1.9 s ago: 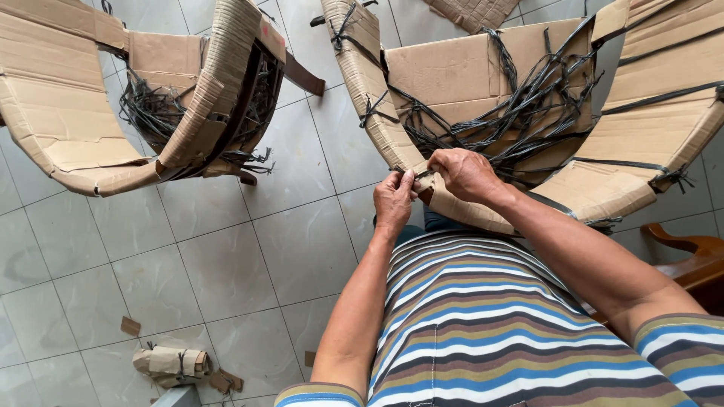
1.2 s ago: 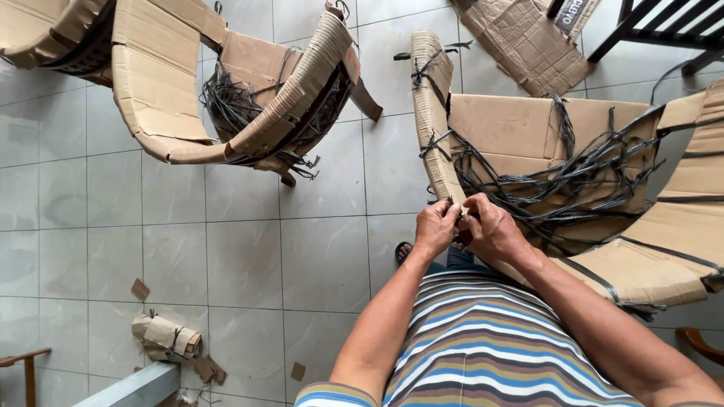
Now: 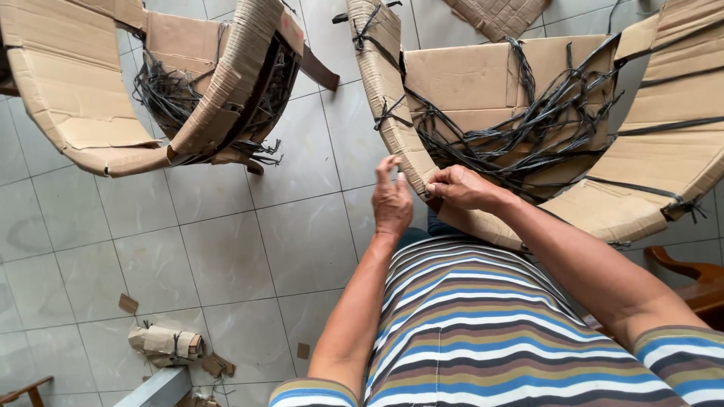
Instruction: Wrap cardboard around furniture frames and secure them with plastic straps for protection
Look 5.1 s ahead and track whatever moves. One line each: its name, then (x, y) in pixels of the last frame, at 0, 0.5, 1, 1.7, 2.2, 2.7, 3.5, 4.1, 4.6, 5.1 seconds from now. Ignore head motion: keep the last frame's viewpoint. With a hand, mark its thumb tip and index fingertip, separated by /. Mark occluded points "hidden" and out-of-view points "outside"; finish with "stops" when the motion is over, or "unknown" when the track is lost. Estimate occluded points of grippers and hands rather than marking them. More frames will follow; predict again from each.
left hand: (398, 177)/(395, 158) (434, 193)/(422, 197) (423, 196)/(419, 197) (412, 208)/(410, 213) (409, 206)/(410, 219) (414, 180)/(408, 192) (423, 193)/(425, 201) (435, 191)/(434, 190) (431, 185)/(430, 187) (420, 186)/(409, 170)
right hand: (425, 191)/(422, 197) (428, 189)/(427, 196) (429, 188)/(435, 189) (436, 183)/(443, 186) (443, 179)/(446, 184) (452, 179)/(452, 184) (456, 183)/(458, 187) (441, 167)/(431, 163) (433, 182)/(429, 184) (429, 185)/(426, 185)

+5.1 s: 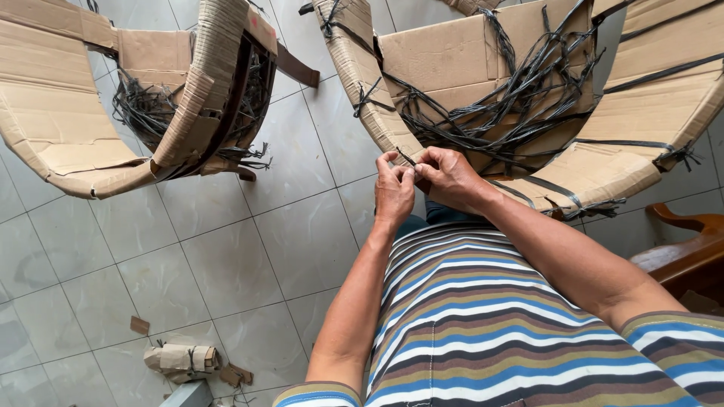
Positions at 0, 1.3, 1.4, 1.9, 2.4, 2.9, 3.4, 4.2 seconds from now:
left hand: (409, 170)/(396, 155) (411, 159)/(412, 169) (412, 159)/(412, 169) (414, 157)/(412, 168) (415, 176)/(399, 154) (413, 181)/(401, 155) (408, 177)/(401, 157) (410, 175)/(412, 176)

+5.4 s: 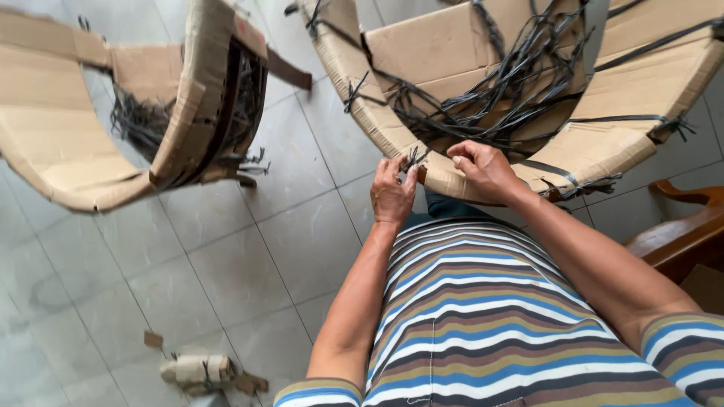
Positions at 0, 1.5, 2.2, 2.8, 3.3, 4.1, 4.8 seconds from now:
black plastic strap: hidden (459, 125) (507, 41) (528, 112) (513, 189) (460, 241) (496, 236)
left hand: (414, 167)/(405, 157) (391, 127)/(371, 139) (390, 129)/(366, 136) (514, 154)/(521, 130) (383, 192)/(370, 210) (461, 243)/(444, 260) (477, 220)/(467, 240)
right hand: (456, 160)/(448, 150) (457, 133)/(453, 125) (504, 45)/(514, 15) (539, 90)/(546, 54) (702, 145)/outside (460, 254)/(454, 224) (524, 243)/(521, 249)

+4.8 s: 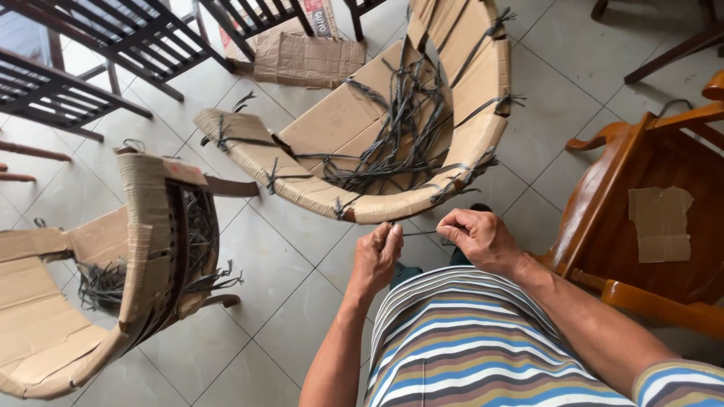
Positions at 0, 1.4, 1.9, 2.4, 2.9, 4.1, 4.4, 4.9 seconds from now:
black plastic strap: (419, 233) (605, 122) (444, 141) (453, 131) (441, 103) (515, 70) (515, 69) (513, 64)
left hand: (398, 227)/(401, 248) (434, 126)/(442, 141) (438, 125)/(440, 134) (451, 123)/(458, 134) (421, 101)/(431, 104) (515, 79)/(516, 74) (517, 75)/(513, 81) (516, 61)/(509, 79)
right hand: (439, 228)/(441, 233) (614, 81)/(610, 84) (516, 115)/(516, 114) (495, 128)/(495, 132) (508, 117)/(508, 127) (521, 65)/(525, 71) (523, 60)/(528, 62) (523, 61)/(514, 62)

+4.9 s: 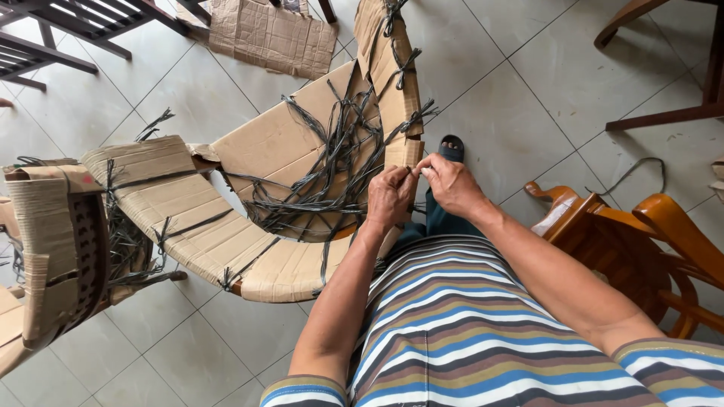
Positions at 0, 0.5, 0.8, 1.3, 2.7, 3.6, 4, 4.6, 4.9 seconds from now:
black plastic strap: (415, 171) (417, 178) (407, 171) (410, 174) (404, 181) (423, 178) (424, 177) (416, 173) (412, 174)
left hand: (416, 171)/(408, 186) (410, 171)/(405, 182) (411, 168)/(408, 181) (406, 166)/(406, 177) (393, 171)/(395, 167) (403, 175)/(404, 179) (412, 170)/(416, 176) (419, 180)/(419, 176) (417, 183)/(413, 179)
right hand: (425, 171)/(419, 167) (430, 177)/(427, 183) (414, 183)/(408, 160) (411, 182)/(416, 176) (411, 181)/(406, 183) (446, 175)/(445, 183) (441, 167)/(439, 177) (428, 156)/(425, 155) (415, 166)/(413, 169)

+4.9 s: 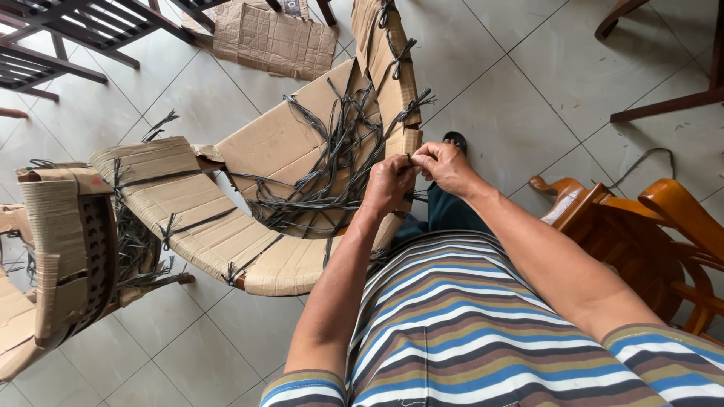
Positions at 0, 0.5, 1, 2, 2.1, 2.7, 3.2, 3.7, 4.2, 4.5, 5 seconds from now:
black plastic strap: (412, 163) (406, 159) (407, 150) (408, 162) (409, 163) (409, 166) (411, 166) (411, 169) (415, 167) (416, 166) (387, 169)
left hand: (417, 172)/(413, 168) (405, 157)/(398, 147) (412, 168)/(399, 139) (408, 168)/(404, 150) (406, 169)/(405, 166) (411, 172)/(407, 170) (411, 170)/(406, 172) (407, 175)/(399, 171) (414, 171)/(410, 172) (412, 172)/(412, 170) (329, 234)/(326, 235)
right hand: (415, 154)/(412, 157) (414, 161)/(412, 160) (414, 158)/(414, 156) (412, 164)/(412, 169) (414, 165)/(412, 169) (413, 164)/(413, 166) (414, 163)/(413, 162) (423, 165)/(425, 166) (423, 163)/(423, 166) (428, 163)/(429, 164) (405, 108)/(401, 108)

